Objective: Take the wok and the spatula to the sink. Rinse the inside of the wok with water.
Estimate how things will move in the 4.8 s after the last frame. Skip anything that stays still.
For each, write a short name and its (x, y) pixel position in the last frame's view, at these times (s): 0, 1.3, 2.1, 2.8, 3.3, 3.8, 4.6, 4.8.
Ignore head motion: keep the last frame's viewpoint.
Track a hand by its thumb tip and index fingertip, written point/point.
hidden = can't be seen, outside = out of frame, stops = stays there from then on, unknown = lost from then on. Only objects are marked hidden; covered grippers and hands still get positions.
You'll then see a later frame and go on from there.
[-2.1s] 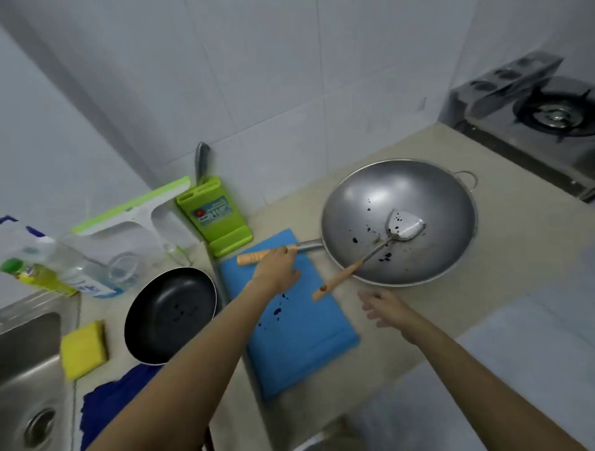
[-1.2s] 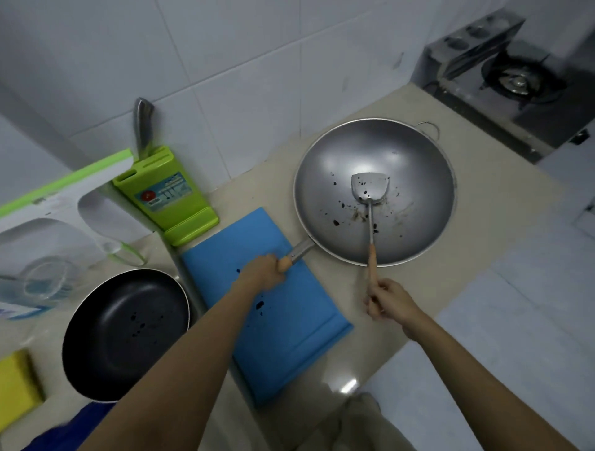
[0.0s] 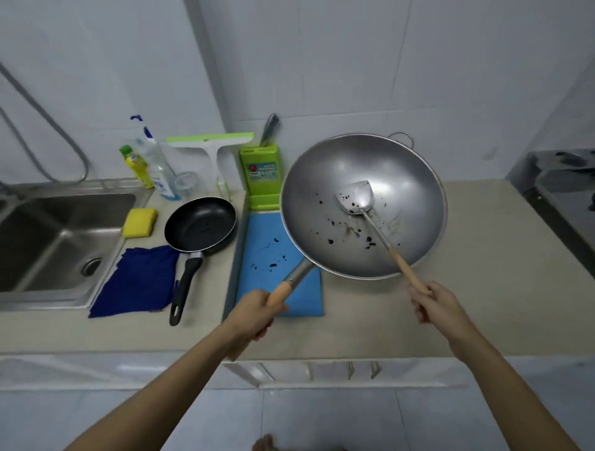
steel wok with wooden handle: (363, 206) outside outside outside outside (1, 226) (39, 238) (39, 238)
metal spatula with wooden handle: (386, 243) (31, 249) (65, 255) (74, 256) (61, 232) hidden hidden hidden
left hand: (288, 305)/(276, 316) outside outside outside outside outside outside outside
right hand: (410, 291)/(412, 297) (49, 278)/(55, 287) (62, 257)/(74, 274) (72, 272)/(82, 269) (54, 238)/(55, 247) (65, 243)/(62, 252) (69, 248)/(61, 257) (68, 248)/(65, 256)

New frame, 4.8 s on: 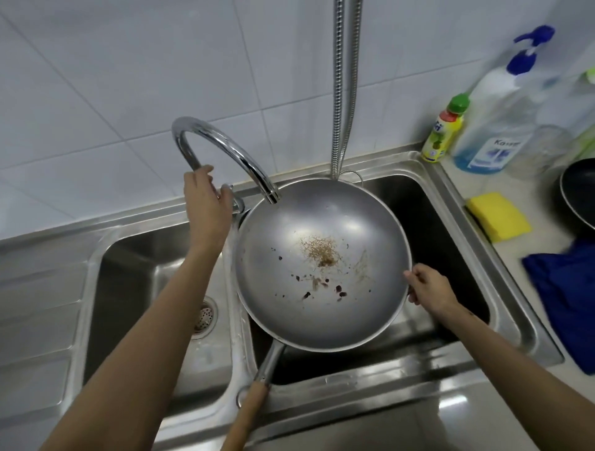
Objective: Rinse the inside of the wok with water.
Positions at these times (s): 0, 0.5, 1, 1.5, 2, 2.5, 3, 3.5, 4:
chrome faucet lever: (228, 195) (235, 208) (236, 211) (236, 211) (236, 211) (236, 211) (236, 211) (234, 209) (231, 198)
left hand: (223, 185)/(214, 172) (222, 213)/(227, 210) (224, 232)/(235, 214) (230, 244)/(240, 234) (230, 245)/(240, 238) (231, 245)/(240, 239) (230, 244)/(239, 236) (220, 218)/(226, 217) (228, 189)/(228, 183)

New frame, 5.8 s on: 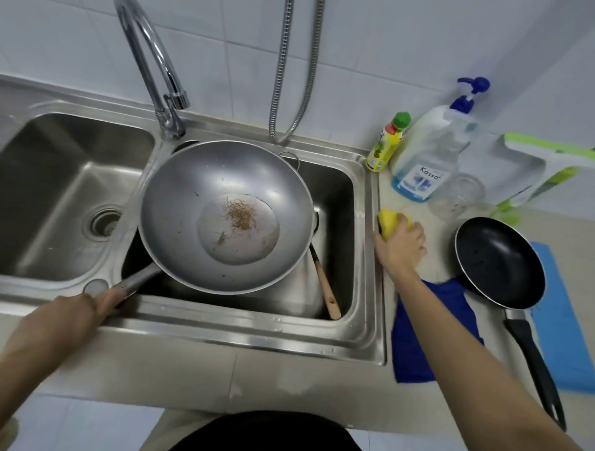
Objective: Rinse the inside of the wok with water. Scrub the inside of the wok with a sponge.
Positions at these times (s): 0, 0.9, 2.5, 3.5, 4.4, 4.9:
yellow sponge: (394, 224) (206, 261) (257, 185) (239, 208) (279, 218) (205, 255)
left hand: (105, 314)/(109, 300) (133, 299)/(111, 329) (126, 290)/(121, 319) (131, 300)/(109, 325) (131, 293)/(116, 323) (131, 296)/(114, 326)
right hand: (377, 233)/(400, 220) (197, 272)/(206, 254) (263, 195)/(263, 171) (244, 218)/(246, 195) (285, 226)/(281, 205) (207, 265)/(200, 243)

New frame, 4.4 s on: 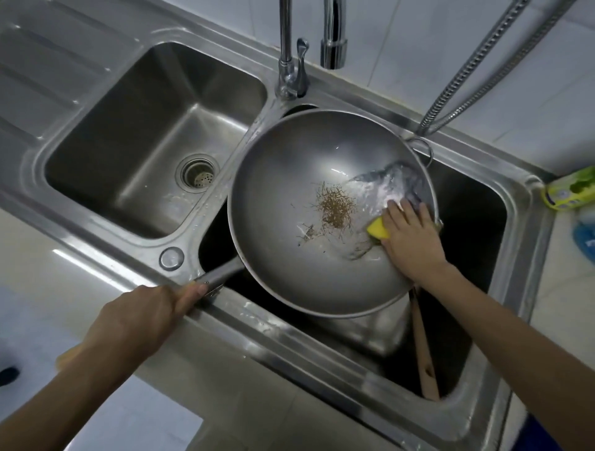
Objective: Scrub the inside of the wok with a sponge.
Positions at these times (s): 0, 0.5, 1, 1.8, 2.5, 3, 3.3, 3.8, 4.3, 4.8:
yellow sponge: (382, 228) (288, 252) (357, 229) (365, 224) (361, 206) (304, 217) (375, 204) (277, 243) (338, 183) (258, 179)
left hand: (202, 285)/(181, 310) (202, 286)/(179, 311) (203, 284)/(188, 292) (204, 283)/(199, 281) (202, 283)/(190, 293) (201, 283)/(191, 290) (202, 281)/(189, 294) (205, 282)/(189, 290) (204, 284)/(183, 295) (205, 286)/(197, 282)
right hand: (386, 240)/(390, 211) (286, 263)/(284, 233) (361, 236)/(359, 210) (368, 230)/(368, 201) (366, 223)/(372, 194) (304, 231)/(311, 202) (392, 224)/(383, 193) (279, 260)/(278, 232) (331, 200)/(341, 182) (254, 192)/(261, 167)

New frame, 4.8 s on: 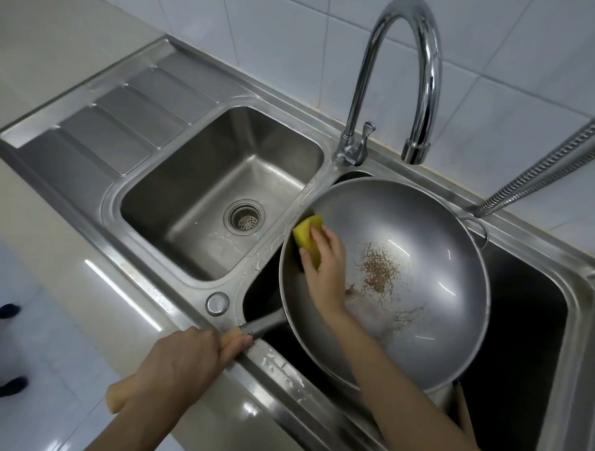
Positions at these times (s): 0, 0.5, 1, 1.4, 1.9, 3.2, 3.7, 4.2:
yellow sponge: (309, 236) (410, 267) (341, 280) (381, 292) (385, 351) (384, 285) (388, 293) (368, 203)
left hand: (249, 341)/(237, 331) (245, 340)/(217, 345) (245, 339)/(223, 339) (246, 334)/(219, 345) (236, 342)/(235, 329) (247, 337)/(230, 337) (244, 339)/(230, 335) (249, 332)/(251, 332)
right hand: (303, 248)/(313, 225) (406, 287)/(416, 268) (340, 301)/(344, 277) (379, 315)/(387, 290) (387, 377)/(386, 348) (381, 305)/(390, 281) (393, 317)/(394, 291) (372, 225)/(374, 200)

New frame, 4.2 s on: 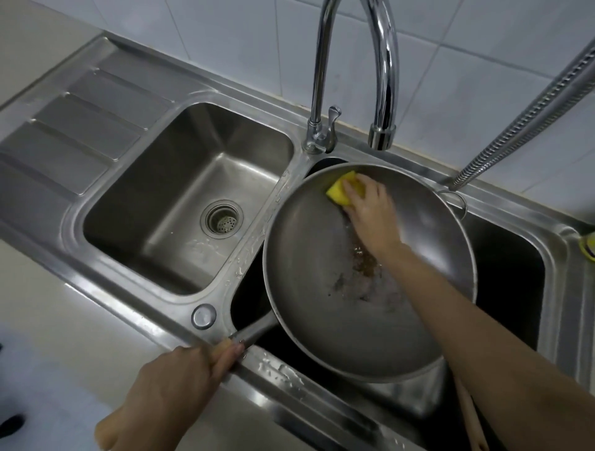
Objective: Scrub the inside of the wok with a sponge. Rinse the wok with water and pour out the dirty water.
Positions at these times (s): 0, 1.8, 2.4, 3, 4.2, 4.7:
steel wok with wooden handle: (369, 272) hidden (358, 260) (345, 223) (360, 267) (367, 278)
yellow sponge: (345, 189) outside stops

